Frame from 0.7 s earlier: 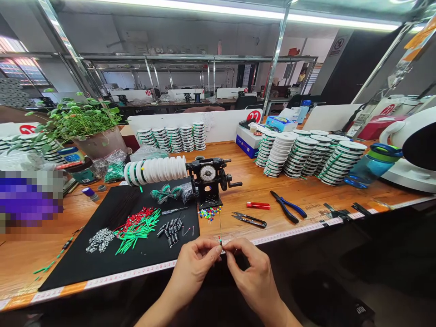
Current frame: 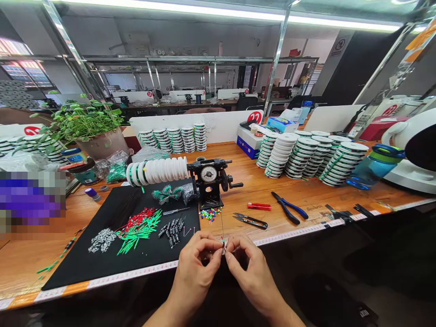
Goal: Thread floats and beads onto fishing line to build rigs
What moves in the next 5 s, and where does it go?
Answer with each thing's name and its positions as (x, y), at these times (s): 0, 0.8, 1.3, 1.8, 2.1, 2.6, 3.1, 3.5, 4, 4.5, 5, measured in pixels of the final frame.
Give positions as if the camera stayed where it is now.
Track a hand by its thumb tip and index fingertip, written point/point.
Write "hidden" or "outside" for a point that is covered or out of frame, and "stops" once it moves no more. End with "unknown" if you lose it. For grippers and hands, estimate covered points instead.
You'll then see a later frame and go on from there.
fishing line rig with red and green float parts: (223, 244) (221, 244) (222, 244) (222, 245) (218, 233) (220, 244) stops
left hand: (222, 249)/(226, 251) (224, 248)/(223, 253) (226, 248)/(224, 253) (217, 248)/(224, 253) (213, 243)/(226, 244) (222, 249)/(219, 254) (225, 249)/(224, 256) (224, 249)/(222, 255) (224, 251)/(223, 252) (223, 250)/(223, 252) (220, 250)/(223, 251)
right hand: (227, 252)/(227, 259) (228, 250)/(224, 255) (227, 251)/(223, 253) (228, 251)/(218, 254) (211, 226)/(212, 234) (222, 249)/(222, 254) (225, 249)/(226, 261) (222, 249)/(224, 257) (225, 252)/(221, 255) (221, 253)/(218, 257) (220, 251)/(222, 256)

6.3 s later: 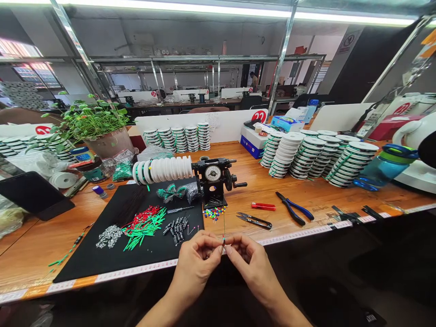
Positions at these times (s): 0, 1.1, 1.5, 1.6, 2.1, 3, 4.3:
fishing line rig with red and green float parts: (224, 243) (224, 242) (225, 243) (224, 243) (225, 242) (223, 240) (259, 277)
left hand: (225, 247)/(226, 251) (227, 248)/(226, 251) (224, 248)/(226, 249) (223, 248)/(226, 249) (224, 248)/(229, 251) (221, 244)/(222, 254) (226, 261)/(236, 262)
right hand: (225, 246)/(224, 247) (231, 251)/(225, 251) (226, 251)/(224, 255) (226, 250)/(226, 255) (230, 250)/(225, 254) (229, 240)/(219, 238) (254, 280)/(256, 300)

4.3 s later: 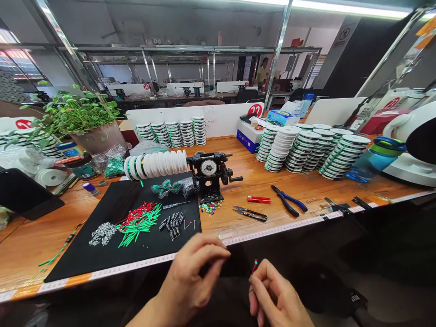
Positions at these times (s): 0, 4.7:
fishing line rig with red and green float parts: (254, 268) (201, 278)
left hand: (221, 255)/(231, 255) (206, 262)/(209, 270)

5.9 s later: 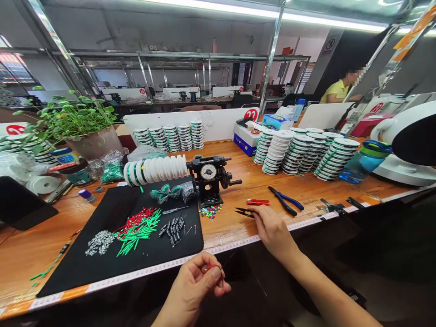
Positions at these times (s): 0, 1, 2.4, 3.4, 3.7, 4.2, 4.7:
black thread snips: (248, 213) (236, 285) (249, 217) stops
red lighter: (258, 202) (258, 202) (250, 213) (228, 280) (227, 279) stops
left hand: (227, 266)/(221, 274) (231, 273)/(228, 279) (223, 272)/(217, 277) (227, 274)/(222, 283) (228, 275)/(222, 283) (228, 272)/(221, 280) (228, 268)/(222, 276)
right hand: (254, 215)/(246, 213) (242, 289)/(241, 316) (248, 219)/(244, 217) (228, 261)/(223, 303) (227, 262)/(222, 300) (227, 260)/(221, 295) (227, 258)/(219, 296)

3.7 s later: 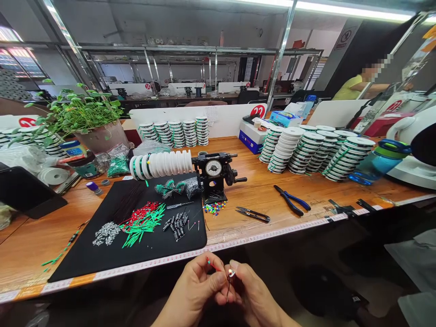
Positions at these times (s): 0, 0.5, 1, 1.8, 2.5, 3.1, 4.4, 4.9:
fishing line rig with red and green float parts: (213, 266) (212, 264) (213, 261) (202, 272) (215, 274) (218, 275) (225, 273) (222, 272)
red lighter: (231, 275) (231, 274) (231, 272) (263, 197) (268, 200) stops
left hand: (232, 272)/(225, 279) (232, 269)/(224, 276) (232, 265)/(225, 273) (221, 272)/(213, 280) (212, 272)/(214, 279) (212, 278)/(216, 283) (217, 274)/(224, 274) (217, 271)/(219, 281)
right hand: (231, 259)/(224, 295) (230, 257)/(223, 290) (231, 255)/(222, 291) (253, 199)/(256, 202) (224, 282)/(219, 277) (231, 279)/(219, 281) (227, 274)/(224, 276) (224, 273)/(224, 281)

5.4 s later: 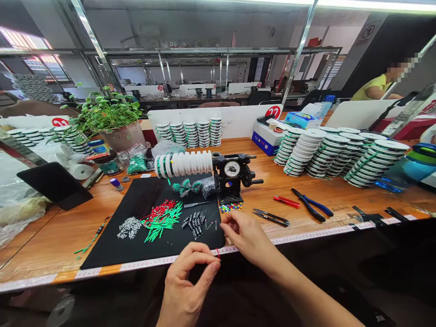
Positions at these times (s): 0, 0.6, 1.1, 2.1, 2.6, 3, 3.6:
fishing line rig with red and green float parts: (219, 255) (199, 242) (200, 232) (188, 209) (163, 155) (164, 172) (165, 162)
small ball-head pin: (221, 218) (216, 210) (201, 228) (186, 206) (166, 154) (167, 155) (167, 158)
left hand: (218, 262)/(219, 270) (199, 250)/(200, 256) (200, 240)/(201, 249) (189, 215)/(191, 218) (167, 162)/(171, 162) (165, 163)/(171, 163) (166, 170)/(174, 168)
right hand: (224, 225)/(224, 229) (217, 215)/(216, 220) (197, 230)/(204, 227) (195, 205)/(186, 206) (172, 153)/(170, 154) (172, 157)/(171, 158) (175, 161)/(173, 165)

